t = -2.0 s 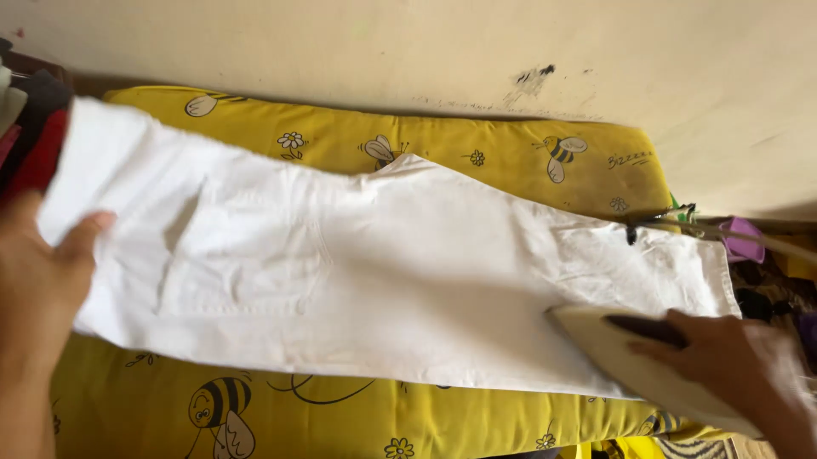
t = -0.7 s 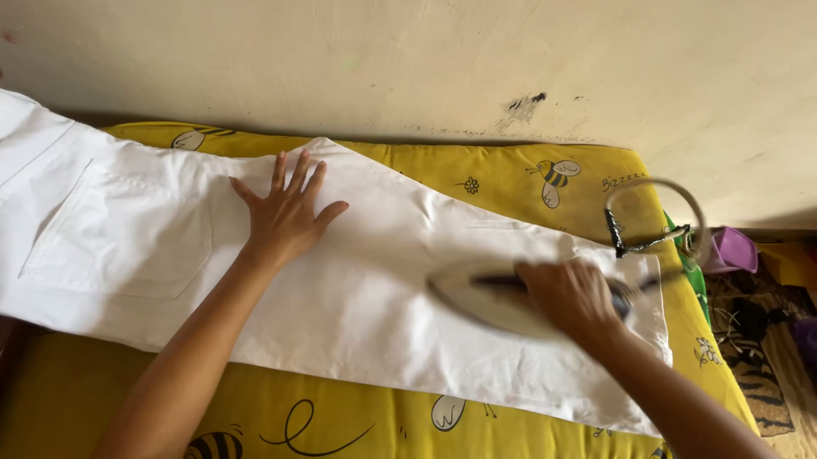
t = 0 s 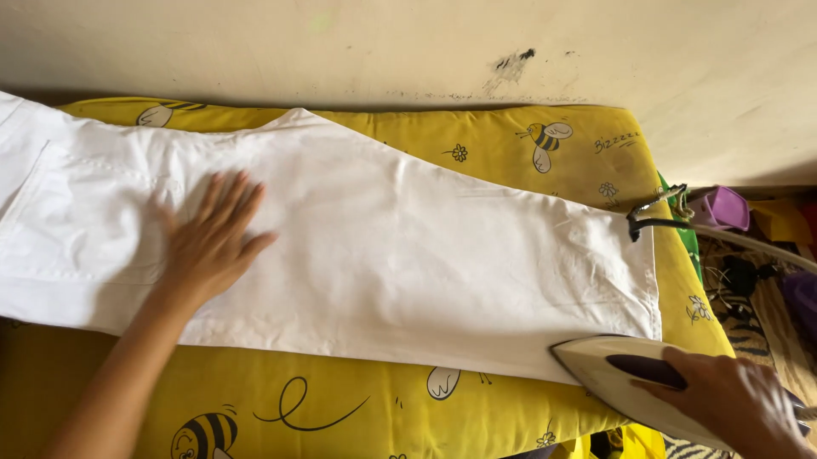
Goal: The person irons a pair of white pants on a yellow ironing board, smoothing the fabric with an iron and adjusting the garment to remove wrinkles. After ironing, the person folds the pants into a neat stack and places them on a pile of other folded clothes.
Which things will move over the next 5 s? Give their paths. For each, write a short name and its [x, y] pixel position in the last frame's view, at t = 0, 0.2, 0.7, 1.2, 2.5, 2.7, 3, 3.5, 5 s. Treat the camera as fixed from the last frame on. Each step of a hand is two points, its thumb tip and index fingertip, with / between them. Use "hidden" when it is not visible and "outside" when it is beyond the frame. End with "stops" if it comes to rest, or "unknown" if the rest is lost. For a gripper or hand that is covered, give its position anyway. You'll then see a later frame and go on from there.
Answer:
white pants: [325, 236] [325, 236] [325, 236] [325, 236] [325, 236] [325, 236] [325, 236] [325, 236] [324, 254]
cream and purple iron: [651, 389] [599, 373] [602, 293] [652, 383] [478, 338] [620, 368] [599, 340] [601, 292] [627, 157]
left hand: [271, 235]/[258, 184] [201, 281]/[186, 221] [191, 283]/[178, 223] [194, 280]/[180, 224] unknown
right hand: [635, 388]/[663, 379] [576, 377]/[601, 365] [575, 259]/[616, 261] [629, 329]/[672, 346] [484, 328]/[499, 333] [592, 352]/[628, 356] [578, 325]/[616, 315] [582, 262]/[619, 257] [585, 154]/[611, 102]

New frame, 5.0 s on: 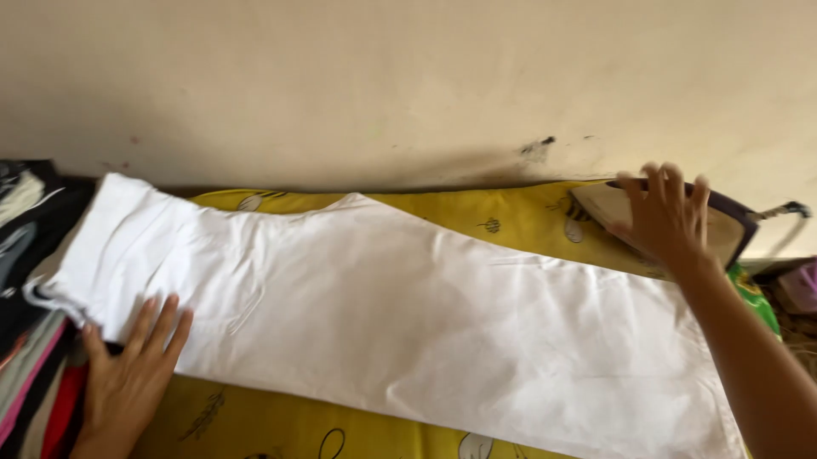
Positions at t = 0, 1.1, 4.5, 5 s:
white pants: [370, 312] [509, 374] [417, 394] [382, 401]
cream and purple iron: [664, 227] [668, 226] [668, 226] [505, 322]
left hand: [165, 360]/[186, 312] [269, 242]/[287, 220] [208, 327]/[196, 343] [206, 351]/[185, 344]
right hand: [612, 225]/[627, 179] outside [585, 289]/[561, 242] [460, 317]/[431, 273]

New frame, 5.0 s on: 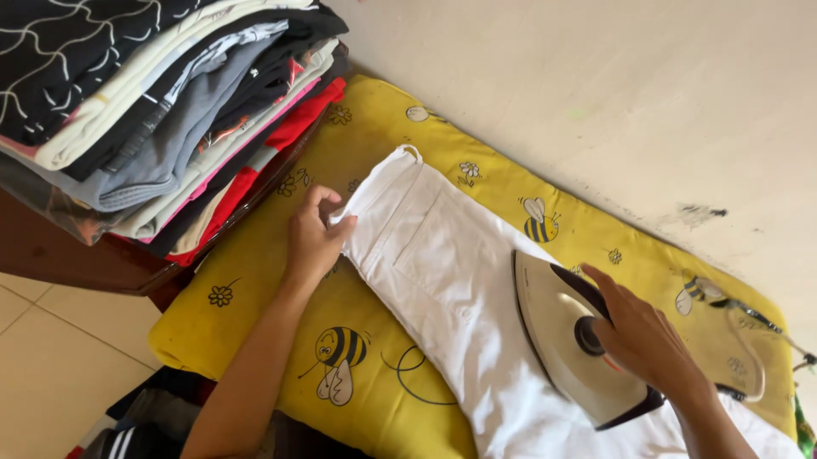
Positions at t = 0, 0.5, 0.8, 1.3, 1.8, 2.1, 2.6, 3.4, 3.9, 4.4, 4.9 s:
white pants: [504, 351] [506, 335] [532, 310] [544, 377] [552, 364] [552, 364] [580, 350] [575, 333] [586, 338] [572, 339] [565, 324]
cream and purple iron: [581, 342] [474, 236] [537, 382] [463, 290] [593, 337] [589, 316] [697, 315] [729, 294] [729, 294] [700, 301] [633, 423]
left hand: [350, 222]/[338, 206] [356, 221]/[335, 187] [350, 224]/[333, 190] [352, 226]/[339, 198] [458, 236]/[455, 197] [454, 232]/[452, 194] [427, 200]/[414, 168] [407, 146]/[390, 117] [519, 415]/[547, 358] [478, 417]/[459, 387] [488, 419]/[491, 409]
right hand: [602, 319]/[585, 267] [462, 203]/[470, 178] [522, 347]/[524, 318] [464, 272]/[484, 259] [584, 314]/[628, 322] [579, 300]/[619, 299] [681, 293]/[724, 295] [696, 321]/[710, 337] [609, 440]/[606, 390] [697, 282]/[733, 291] [637, 409]/[674, 409]

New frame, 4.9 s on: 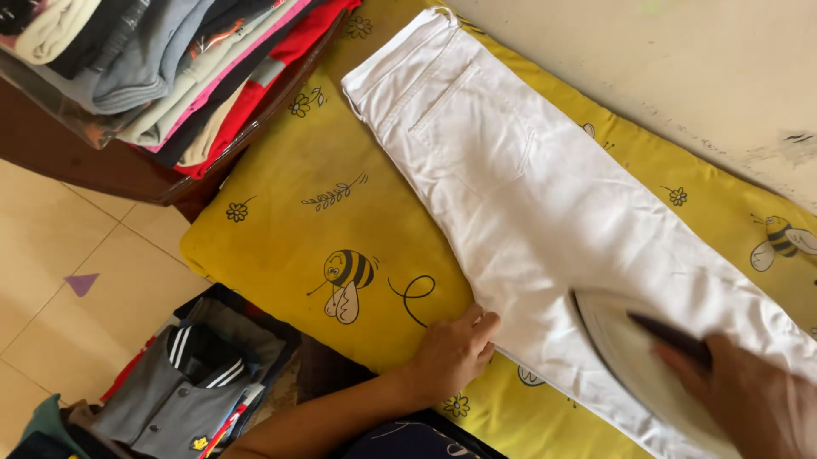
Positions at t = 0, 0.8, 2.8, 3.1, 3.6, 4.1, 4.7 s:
white pants: [587, 255] [603, 260] [525, 189] [547, 178] [527, 189] [538, 192] [535, 190]
cream and purple iron: [657, 370] [571, 318] outside outside outside stops
left hand: [487, 341]/[490, 331] [467, 343]/[480, 333] [469, 31]/outside [630, 300]/[684, 253] outside [683, 270]/[696, 268] [676, 268]/[700, 224]
right hand: [662, 355]/[711, 362] [544, 317]/[592, 316] outside outside outside [774, 317]/[790, 321] [749, 385]/[809, 374]

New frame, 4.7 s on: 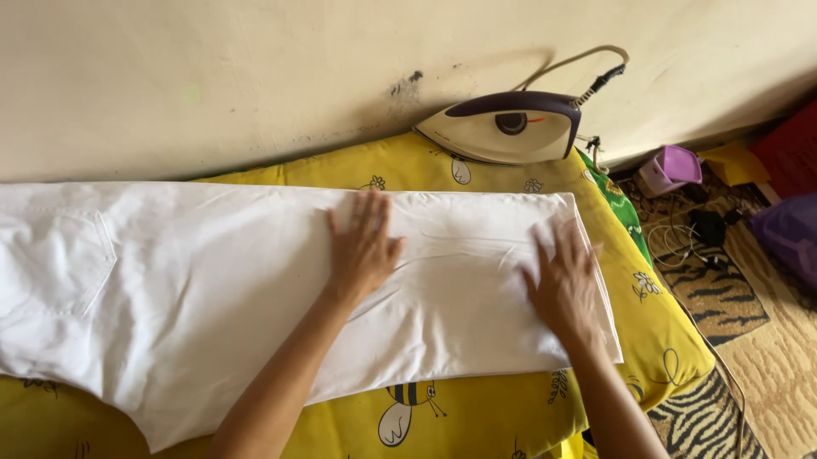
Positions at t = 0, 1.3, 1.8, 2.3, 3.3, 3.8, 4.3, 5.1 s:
white pants: [255, 293] [223, 300] [221, 303] [210, 308] [219, 311] [219, 311] [264, 331] [220, 315]
cream and purple iron: [504, 129] [460, 289] [456, 335] [345, 268] [490, 242] [518, 252] [538, 180] [538, 180]
left hand: [410, 242]/[393, 199] [401, 389]/[401, 399] [402, 391]/[402, 399] [407, 404]/[401, 414] [443, 447]/[442, 372] [443, 447]/[444, 371] [129, 327]/[114, 346] outside
right hand: [520, 270]/[536, 230] [450, 271]/[473, 254] [441, 321]/[475, 295] [341, 265]/[370, 227] [486, 221]/[531, 205] [520, 230]/[560, 209] [536, 195]/[565, 157] [288, 391]/[296, 315]

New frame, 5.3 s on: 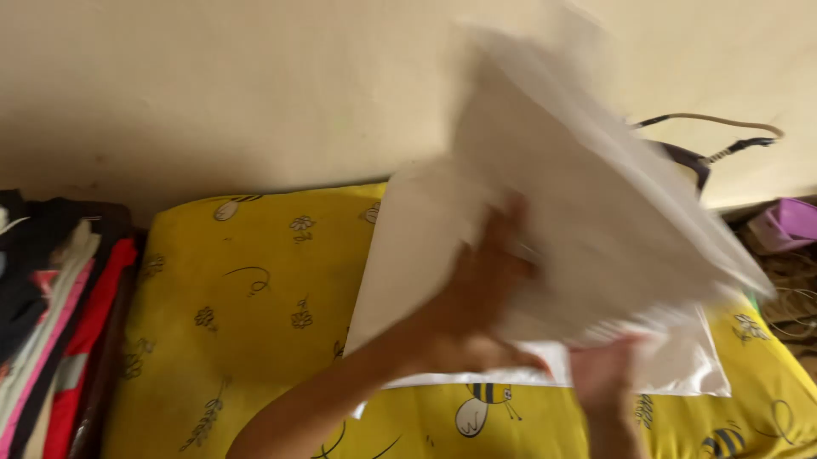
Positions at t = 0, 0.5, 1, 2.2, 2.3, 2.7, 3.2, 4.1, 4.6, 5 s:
white pants: [536, 242] [555, 300] [534, 308] [456, 359] [458, 355] [462, 280] [457, 279] [454, 280] [462, 291] [480, 254]
left hand: [513, 364]/[515, 260] [440, 215]/[428, 200] [413, 228]/[412, 216] [509, 373]/[516, 316] [508, 399]/[518, 345] [348, 323]/[376, 322] [366, 323]/[348, 305] [428, 261]/[414, 237] [418, 247]/[419, 230] [382, 175]/[405, 150]
right hand: [620, 332]/[597, 278] [693, 326]/[735, 296] [685, 320]/[703, 326] unknown

